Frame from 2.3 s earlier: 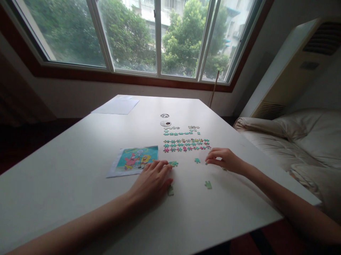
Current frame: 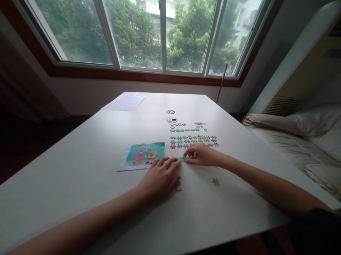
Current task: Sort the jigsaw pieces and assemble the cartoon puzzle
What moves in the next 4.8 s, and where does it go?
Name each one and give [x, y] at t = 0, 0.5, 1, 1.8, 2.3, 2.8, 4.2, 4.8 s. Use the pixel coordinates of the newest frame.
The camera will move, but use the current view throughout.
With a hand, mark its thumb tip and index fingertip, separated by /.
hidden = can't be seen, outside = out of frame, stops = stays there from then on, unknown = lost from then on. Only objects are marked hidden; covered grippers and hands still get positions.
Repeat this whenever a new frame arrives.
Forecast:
green jigsaw piece: [185, 159] [185, 158] [185, 159] [185, 159] [216, 157] [223, 167] stops
green jigsaw piece: [233, 166] [233, 166] [233, 166] [233, 166] [233, 166] [232, 165] [187, 159] [186, 160]
right hand: [187, 162]/[185, 159] [189, 161]/[186, 160] [188, 161]/[187, 160] [189, 161]/[187, 160] [218, 160]/[216, 158] [236, 169]/[231, 164] [187, 160]/[187, 158] [187, 165]/[186, 158]

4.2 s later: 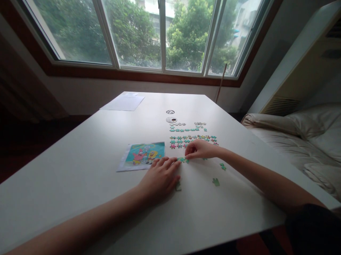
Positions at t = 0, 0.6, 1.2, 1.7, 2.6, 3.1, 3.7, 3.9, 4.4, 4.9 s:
green jigsaw piece: [220, 156] [220, 156] [220, 156] [220, 156] [220, 156] [220, 154] [198, 153] [191, 159] [189, 160] [188, 159]
right hand: [187, 160]/[187, 158] [188, 165]/[186, 158] [187, 165]/[185, 158] [189, 161]/[186, 157] [211, 155]/[208, 153] [221, 159]/[220, 156] [200, 153]/[199, 152] [190, 160]/[191, 159] [189, 159]/[189, 159] [206, 155]/[206, 156]

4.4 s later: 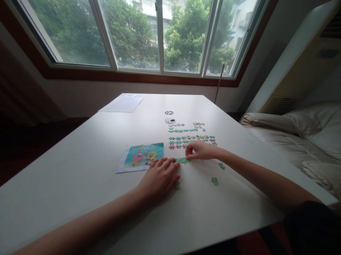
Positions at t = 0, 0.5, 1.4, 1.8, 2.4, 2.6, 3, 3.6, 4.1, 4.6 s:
teal-green edge jigsaw piece: [202, 127] [202, 127] [202, 127] [202, 126] [201, 126] [202, 125] [198, 159] [197, 160] [190, 158] [189, 159]
left hand: [177, 175]/[181, 166] [178, 175]/[179, 166] [179, 166]/[186, 163] stops
right hand: [188, 159]/[188, 159] [205, 155]/[204, 155] [208, 128]/[208, 129] [201, 127]/[201, 126] [200, 128]/[201, 128] [201, 126]/[200, 124] [199, 160]/[197, 162] [197, 167]/[196, 160] [191, 163]/[190, 157] [190, 161]/[190, 160]

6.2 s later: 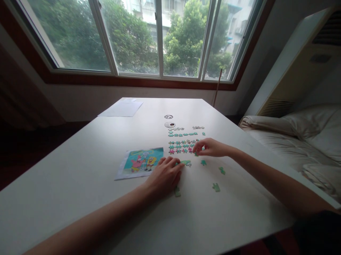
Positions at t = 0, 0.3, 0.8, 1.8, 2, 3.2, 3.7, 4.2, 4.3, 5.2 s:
green jigsaw piece: [222, 171] [222, 171] [222, 171] [222, 171] [222, 171] [223, 170] [197, 161] stops
teal-green edge jigsaw piece: [197, 154] [197, 162] [196, 162] stops
right hand: [197, 154]/[193, 153] [197, 156]/[198, 157] [197, 164]/[196, 161] [192, 165]/[194, 160] [193, 160]/[193, 159] [224, 174]/[222, 169] [196, 159]/[194, 158] [198, 163]/[198, 161] [198, 164]/[197, 162] [207, 165]/[205, 160]

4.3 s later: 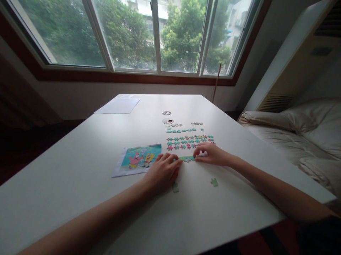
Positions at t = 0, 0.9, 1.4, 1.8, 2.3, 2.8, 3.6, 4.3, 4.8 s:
teal edge jigsaw piece: [202, 130] [202, 130] [202, 130] [202, 130] [202, 130] [202, 130] [202, 130] [200, 156] [201, 157]
right hand: [196, 160]/[195, 158] [205, 160]/[203, 156] [206, 157]/[204, 155] [206, 158]/[204, 155] [205, 160]/[203, 156] [203, 130]/[206, 131] [201, 131]/[202, 130] [200, 156]/[200, 154] [202, 154]/[200, 153]

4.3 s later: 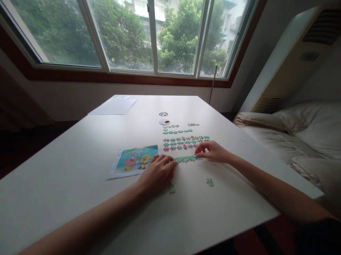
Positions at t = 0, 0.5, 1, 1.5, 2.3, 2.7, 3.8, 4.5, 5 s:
left hand: [174, 169]/[178, 166] [173, 168]/[178, 166] [174, 168]/[179, 166] [174, 168]/[178, 166] [175, 167]/[180, 164] [193, 171]/[199, 164] [199, 170]/[204, 162] [175, 173]/[180, 164] [163, 174]/[169, 163]
right hand: [196, 156]/[196, 155] [198, 155]/[197, 153] [198, 162]/[196, 157] [200, 161]/[198, 156] [203, 160]/[201, 155] stops

